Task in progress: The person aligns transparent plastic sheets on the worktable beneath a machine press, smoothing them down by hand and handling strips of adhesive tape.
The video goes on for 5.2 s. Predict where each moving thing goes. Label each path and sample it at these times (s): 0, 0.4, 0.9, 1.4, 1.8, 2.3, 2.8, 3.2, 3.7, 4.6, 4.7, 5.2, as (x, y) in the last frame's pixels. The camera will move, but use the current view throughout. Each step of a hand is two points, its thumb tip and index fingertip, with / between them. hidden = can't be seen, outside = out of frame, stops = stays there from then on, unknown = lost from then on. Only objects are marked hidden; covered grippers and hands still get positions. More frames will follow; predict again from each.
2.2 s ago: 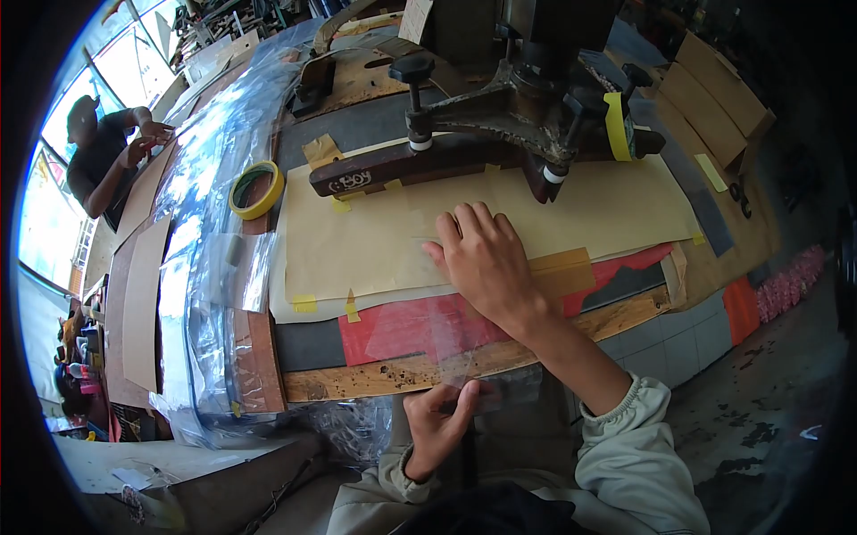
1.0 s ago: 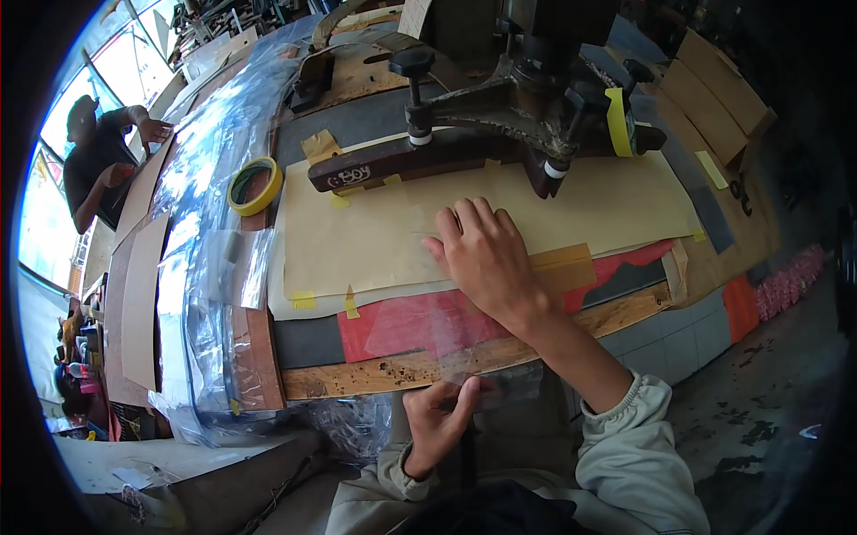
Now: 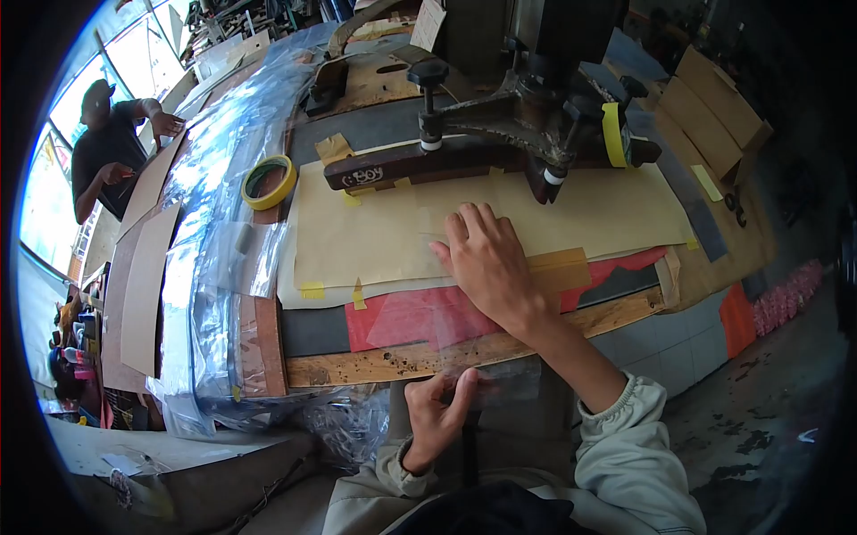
clear plastic sheet: (453, 292) (458, 337) (496, 294) (543, 276) (530, 306) (478, 355) (471, 432) (503, 335) (473, 313) (463, 316) stops
small clear plastic pieces: (505, 380) (496, 408) (454, 415) (473, 391) (482, 401) (490, 409) (489, 398) (495, 400) (496, 402) (483, 396) (483, 396) hidden
left hand: (472, 368)/(482, 375) (478, 420)/(490, 427) (483, 453)/(480, 449) (466, 415)/(465, 411) (485, 406)/(471, 379) (496, 423)/(499, 410) (465, 395)/(476, 394) (479, 400)/(488, 403) (482, 401)/(492, 405) (480, 397)/(489, 401) (480, 397)/(485, 397) (433, 304)/(431, 269)
right hand: (436, 247)/(453, 226) (441, 290)/(459, 265) (500, 246)/(497, 226) (521, 189)/(518, 201) (512, 229)/(504, 246) (485, 302)/(479, 294) (502, 450)/(470, 441) (521, 377)/(530, 343) (493, 306)/(486, 265) (478, 296)/(473, 267) (478, 296)/(474, 270) (481, 296)/(478, 277)

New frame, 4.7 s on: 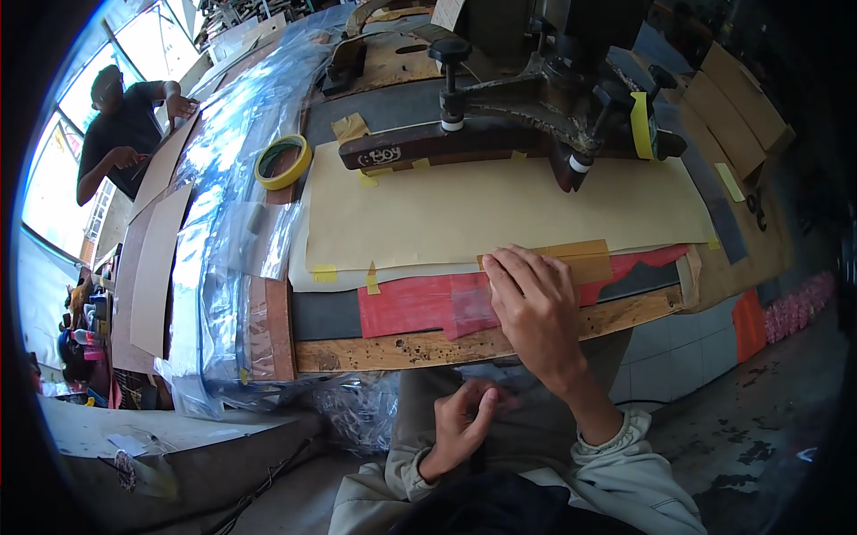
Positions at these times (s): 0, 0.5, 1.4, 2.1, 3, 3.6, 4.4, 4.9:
clear plastic sheet: (478, 306) (474, 303) (479, 298) (479, 301) (485, 317) (485, 322) stops
left hand: (493, 390)/(497, 390) (449, 292)/(449, 255) (450, 294)/(450, 253) (453, 284)/(451, 267) (492, 307)/(477, 310) (480, 321)/(479, 319) (498, 326)/(483, 325) (485, 317)/(482, 318)
right hand: (497, 285)/(494, 258) (499, 286)/(497, 265) (497, 283)/(499, 264) (499, 285)/(499, 264) (497, 314)/(494, 295) (497, 315)/(499, 305) (494, 325)/(492, 306) (494, 322)/(492, 302)

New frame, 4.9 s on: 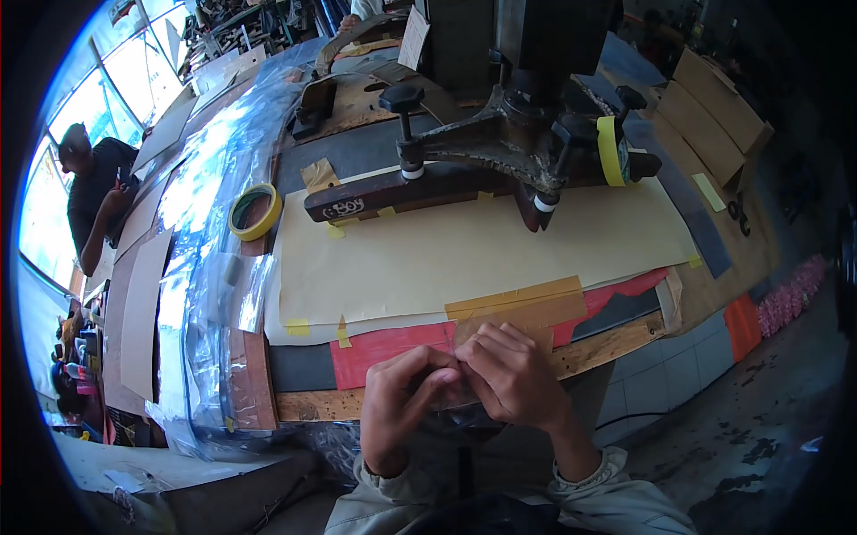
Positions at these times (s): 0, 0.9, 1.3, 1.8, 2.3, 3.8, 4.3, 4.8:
clear plastic sheet: (455, 374) (456, 376) (456, 371) (463, 372) (458, 381) (462, 328) (452, 333) (449, 321)
left hand: (452, 368)/(450, 369) (443, 374)/(436, 375) (391, 351)/(398, 354) (439, 384)/(430, 349) (363, 403)/(385, 388) (475, 442)/(456, 395) (451, 431)/(423, 384) (457, 423)/(440, 392)
right hand: (462, 372)/(460, 353) (461, 379)/(466, 362) (506, 398)/(504, 391) (500, 382)/(489, 373) (511, 511)/(522, 497) (504, 308)/(491, 283) (445, 313)/(463, 272) (417, 313)/(445, 249)

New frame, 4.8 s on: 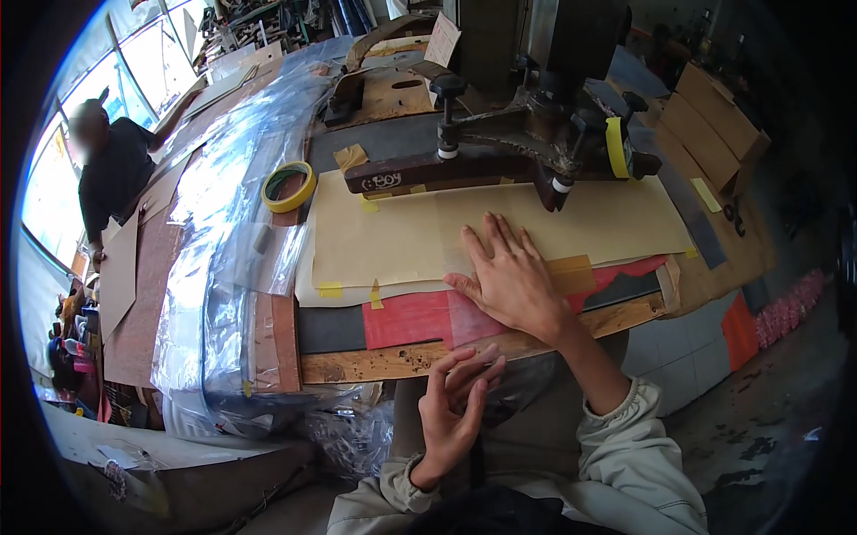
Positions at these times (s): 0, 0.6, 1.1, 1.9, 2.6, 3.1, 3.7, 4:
left hand: (483, 379)/(469, 349) (479, 363)/(479, 341) (477, 358)/(481, 339) (473, 352)/(482, 331) (474, 350)/(470, 325) (474, 352)/(446, 317) (475, 352)/(472, 332) (476, 352)/(475, 332)

